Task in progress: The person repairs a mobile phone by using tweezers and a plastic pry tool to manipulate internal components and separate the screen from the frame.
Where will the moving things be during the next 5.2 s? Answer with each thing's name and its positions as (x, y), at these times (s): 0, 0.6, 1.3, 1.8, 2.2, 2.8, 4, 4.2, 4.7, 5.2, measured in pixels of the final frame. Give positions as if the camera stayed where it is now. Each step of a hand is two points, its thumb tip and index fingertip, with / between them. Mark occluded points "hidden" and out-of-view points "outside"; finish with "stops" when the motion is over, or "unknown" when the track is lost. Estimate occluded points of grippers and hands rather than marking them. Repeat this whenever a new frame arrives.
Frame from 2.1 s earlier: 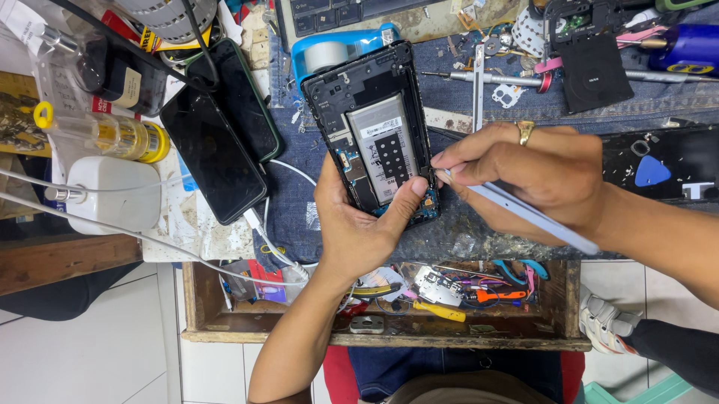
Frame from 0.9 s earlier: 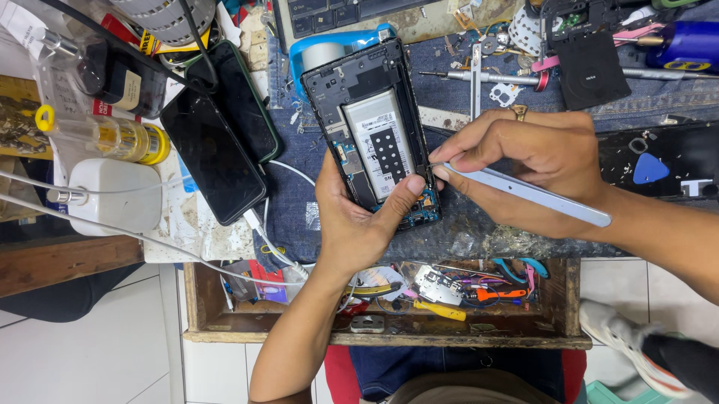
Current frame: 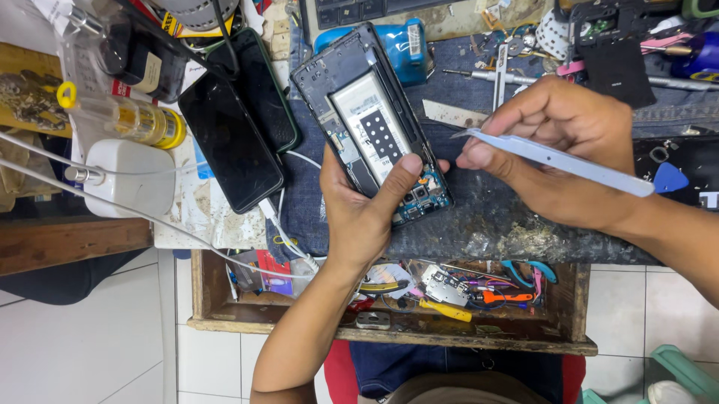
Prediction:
opened smartphone with exposed battery: (372, 126) (376, 159) (380, 165) (382, 166) (381, 164) (380, 164) (376, 166) stops
pale blue curved tweezers: (555, 159) (553, 160) (543, 146) (542, 150) (543, 146) (543, 147) (547, 157) (544, 159) (541, 156) (548, 164)
left hand: (416, 158)/(388, 125) (408, 160)/(392, 123) (415, 165)/(375, 114) (415, 167)/(375, 114) (415, 167)/(376, 114) (414, 166)/(374, 114) (416, 170)/(378, 116) (421, 172)/(378, 122) stops
right hand: (481, 148)/(492, 129) (493, 156)/(482, 135) (481, 156)/(477, 144) (482, 158)/(478, 147) (482, 157)/(476, 146) (483, 157)/(476, 144) (482, 170)/(482, 155) (478, 172)/(479, 160) stops

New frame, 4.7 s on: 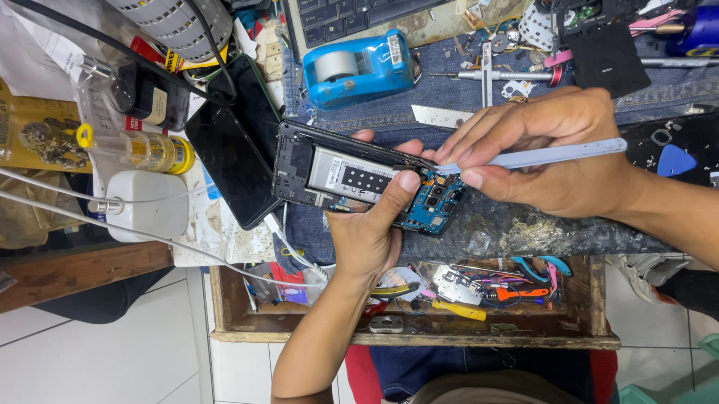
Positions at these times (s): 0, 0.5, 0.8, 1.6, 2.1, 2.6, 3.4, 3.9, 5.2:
opened smartphone with exposed battery: (370, 177) (369, 178) (370, 179) (373, 176) (384, 180) (397, 181) (389, 185) (373, 181) (372, 178)
pale blue curved tweezers: (528, 158) (533, 166) (533, 167) (527, 165) (521, 159) (526, 149) (534, 134) (531, 157) (535, 159)
left hand: (412, 179)/(371, 134) (412, 181)/(373, 135) (412, 181)/(374, 136) (396, 167)/(375, 138) (398, 183)/(383, 133) (411, 185)/(397, 136) (420, 194)/(389, 144) (403, 178)/(374, 141) (400, 173)/(372, 137)
right hand: (470, 175)/(468, 164) (466, 180)/(468, 170) (468, 179)/(470, 169) (472, 180)/(467, 149) (463, 186)/(452, 146) (458, 156)/(460, 137) (488, 151)/(469, 69) (466, 172)/(460, 151) (474, 163)/(466, 137)

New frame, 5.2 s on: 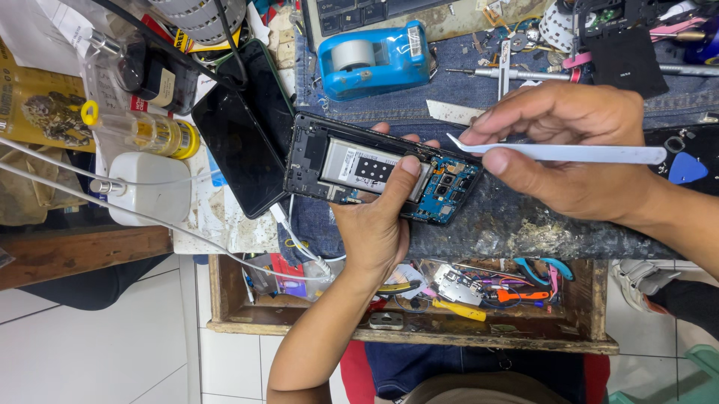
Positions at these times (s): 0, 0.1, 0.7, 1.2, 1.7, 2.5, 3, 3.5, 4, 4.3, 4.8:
opened smartphone with exposed battery: (382, 168) (383, 168) (382, 168) (385, 173) (388, 189) (392, 183) (391, 185) (395, 184) stops
pale blue curved tweezers: (556, 153) (559, 139) (546, 142) (543, 141) (537, 145) (534, 141) (544, 146) (542, 161) (540, 152) (538, 162) (538, 162)
left hand: (412, 164)/(383, 127) (413, 163)/(384, 126) (414, 162)/(381, 127) (419, 167)/(387, 131) (419, 174)/(385, 145) (419, 172)/(386, 140) stops
right hand: (492, 155)/(485, 128) (489, 139)/(484, 126) (476, 171)/(476, 157) (472, 167)/(476, 161) (468, 170)/(474, 161) (468, 170)/(482, 161) (472, 171)/(491, 163) (470, 176)/(487, 168) (467, 168)/(481, 164) (468, 173)/(484, 171) (470, 175)/(483, 171)

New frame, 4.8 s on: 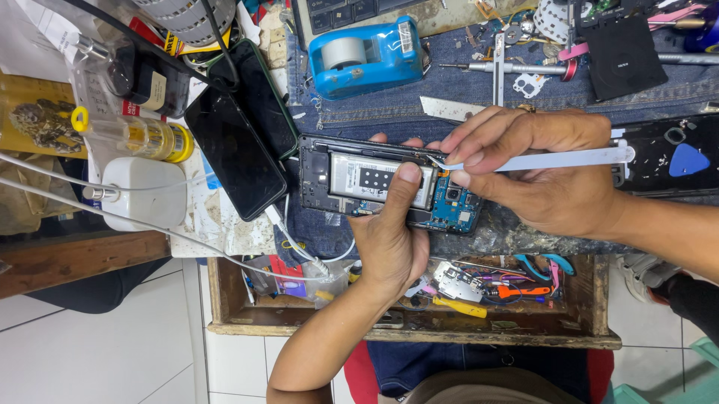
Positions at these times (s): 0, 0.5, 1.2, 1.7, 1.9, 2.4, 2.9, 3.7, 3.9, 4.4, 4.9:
opened smartphone with exposed battery: (391, 184) (392, 186) (378, 188) (378, 194) (379, 189) (375, 192) (372, 201) (374, 182) (382, 181) (387, 172) (387, 173)
pale blue curved tweezers: (531, 162) (531, 160) (542, 154) (540, 154) (538, 151) (544, 155) (543, 161) (556, 144) (576, 126) (568, 121) (561, 122)
left hand: (411, 172)/(380, 138) (410, 172)/(382, 139) (418, 177)/(376, 144) (420, 181)/(378, 150) (417, 179)/(376, 144) (418, 181)/(375, 147) (422, 182)/(381, 152) (422, 180)/(387, 142) (433, 185)/(407, 149) (445, 184)/(425, 146) (446, 182)/(429, 148)
right hand: (462, 175)/(475, 171) (465, 177)/(481, 170) (469, 176)/(483, 169) (469, 179)/(483, 172) (472, 180)/(488, 171) (473, 180)/(491, 175) (471, 181)/(488, 173) (484, 169)/(500, 156) (497, 149)/(513, 132) (486, 165)/(494, 157) (481, 163)/(489, 155)

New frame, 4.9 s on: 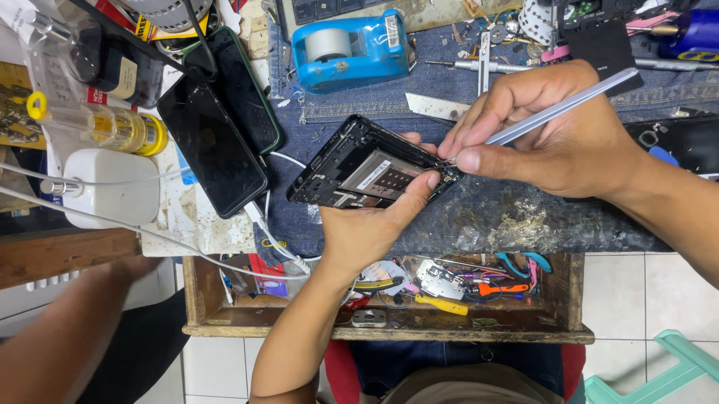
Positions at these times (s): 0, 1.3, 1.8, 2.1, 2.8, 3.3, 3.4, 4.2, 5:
pale blue curved tweezers: (545, 117) (547, 142) (547, 121) (541, 124) (538, 108) (543, 119) (541, 118) (535, 111) (544, 125)
left hand: (431, 178)/(414, 143) (429, 182)/(416, 150) (433, 185)/(414, 145) (430, 180)/(405, 136) (438, 188)/(417, 141) (432, 183)/(409, 136) (432, 183)/(409, 138) (432, 192)/(413, 144) (427, 194)/(410, 145)
right hand: (466, 158)/(474, 150) (460, 172)/(480, 161) (464, 157)/(475, 151) (458, 157)/(472, 153) (461, 155)/(469, 151) (459, 158)/(470, 149) (459, 159)/(471, 151) (458, 162)/(470, 160) (459, 168)/(477, 163)

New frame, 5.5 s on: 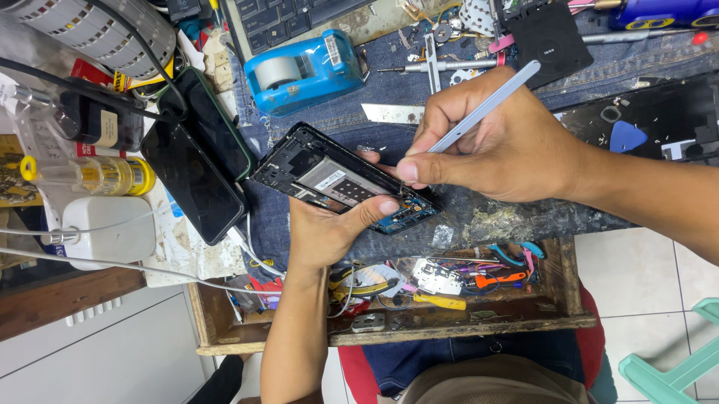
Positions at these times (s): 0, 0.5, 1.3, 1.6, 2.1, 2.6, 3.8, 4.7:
opened smartphone with exposed battery: (342, 180) (342, 184) (329, 207) (327, 193) (329, 184) (331, 185) (335, 175) (398, 182)
pale blue curved tweezers: (475, 117) (475, 121) (499, 158) (499, 144) (480, 131) (479, 133) (470, 111) (464, 204)
left hand: (392, 203)/(373, 160) (391, 208)/(371, 164) (370, 228)/(349, 202) (354, 204)/(329, 174) (353, 185)/(324, 143) (356, 185)/(327, 144) (280, 287)/(321, 134) (424, 238)/(316, 139)
right hand: (409, 175)/(428, 173) (409, 182)/(424, 176) (418, 205)/(434, 195) (413, 183)/(428, 173) (408, 171)/(415, 159) (406, 174)/(415, 161) (415, 157)/(395, 125) (423, 226)/(416, 202)

